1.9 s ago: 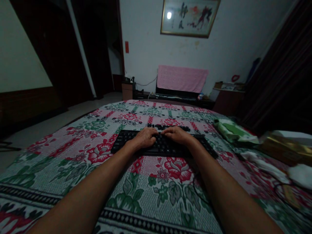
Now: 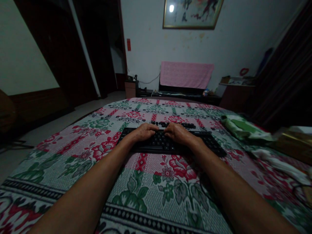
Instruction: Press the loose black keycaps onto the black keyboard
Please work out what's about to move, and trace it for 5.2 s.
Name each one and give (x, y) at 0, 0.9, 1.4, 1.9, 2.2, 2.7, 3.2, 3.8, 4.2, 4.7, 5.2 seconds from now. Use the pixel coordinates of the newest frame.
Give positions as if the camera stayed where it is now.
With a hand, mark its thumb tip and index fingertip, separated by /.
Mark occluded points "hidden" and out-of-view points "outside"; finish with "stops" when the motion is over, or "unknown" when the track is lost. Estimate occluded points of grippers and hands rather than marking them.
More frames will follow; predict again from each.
small black keycap: (163, 132) (163, 133) (163, 131) (162, 131) (163, 129) (161, 122) (160, 125) (163, 124) (164, 131) stops
left hand: (153, 133)/(160, 133) (154, 135)/(160, 134) (154, 134)/(161, 134) (154, 135)/(161, 133) (156, 132)/(162, 129) (161, 126)/(164, 120) (160, 127)/(162, 124) (159, 124)/(162, 124) (158, 130)/(164, 129) (160, 134)/(167, 134) (160, 134)/(166, 134)
right hand: (167, 134)/(164, 134) (167, 135)/(164, 136) (167, 135)/(165, 135) (168, 133)/(164, 133) (168, 133)/(165, 131) (162, 122)/(161, 122) (162, 126)/(159, 122) (167, 126)/(164, 124) (167, 134)/(165, 134) (168, 135)/(164, 134) (167, 134)/(163, 132)

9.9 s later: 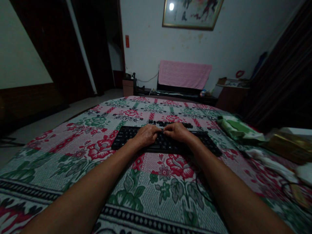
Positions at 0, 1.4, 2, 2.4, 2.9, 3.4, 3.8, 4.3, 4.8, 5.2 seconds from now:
small black keycap: (162, 131) (161, 126) (161, 128) (160, 128) (150, 124) (152, 125) (161, 128) (158, 128) (156, 128) (154, 127)
left hand: (157, 134)/(162, 132) (160, 128)/(161, 130) (159, 130)/(159, 128) (159, 130)/(159, 127) (149, 123)/(151, 122) (152, 126)/(154, 124) (159, 128)/(160, 131) (157, 129)/(157, 133) (155, 127)/(157, 128) (153, 127)/(155, 129)
right hand: (165, 133)/(163, 133) (164, 126)/(160, 127) (162, 130)/(159, 127) (162, 129)/(158, 127) (167, 129)/(163, 127) (166, 130)/(163, 127) (164, 129)/(161, 127) (162, 131)/(157, 129) (165, 130)/(162, 128) (166, 130)/(162, 129)

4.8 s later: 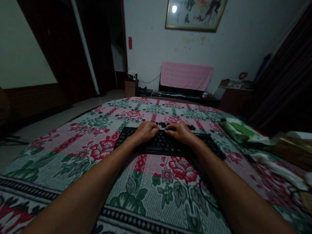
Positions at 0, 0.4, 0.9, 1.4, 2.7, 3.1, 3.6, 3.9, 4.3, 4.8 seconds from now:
small black keycap: (158, 129) (156, 129) (157, 129) (159, 130) (164, 134) stops
left hand: (157, 128)/(159, 130) (155, 128)/(157, 130) (155, 129)/(158, 129) (157, 131)/(161, 132) (159, 136)/(166, 135) (159, 136)/(167, 135) (158, 136)/(166, 136) (158, 135)/(165, 134) (160, 133)/(162, 132) (160, 133)/(161, 134)
right hand: (168, 132)/(164, 130) (168, 132)/(164, 130) (167, 134)/(164, 132) (167, 135)/(164, 134) (166, 134)/(165, 136) (167, 134)/(164, 135) (167, 135)/(164, 134) (168, 133)/(165, 133) (174, 129)/(171, 129) (169, 127)/(166, 125)

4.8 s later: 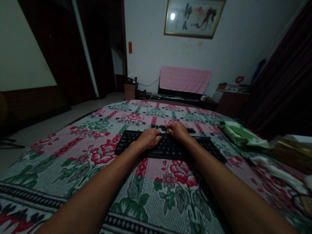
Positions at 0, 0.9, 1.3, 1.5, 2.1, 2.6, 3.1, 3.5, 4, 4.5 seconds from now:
small black keycap: (167, 128) (164, 127) (165, 127) (170, 131) (170, 137) stops
left hand: (161, 137)/(161, 138) (160, 137)/(161, 138) (160, 137)/(161, 138) (160, 137)/(162, 138) (162, 139)/(170, 137) (163, 141)/(171, 139) stops
right hand: (169, 130)/(167, 129) (166, 130)/(163, 128) (167, 129)/(166, 126) (172, 134)/(170, 132) (171, 140)/(170, 139) stops

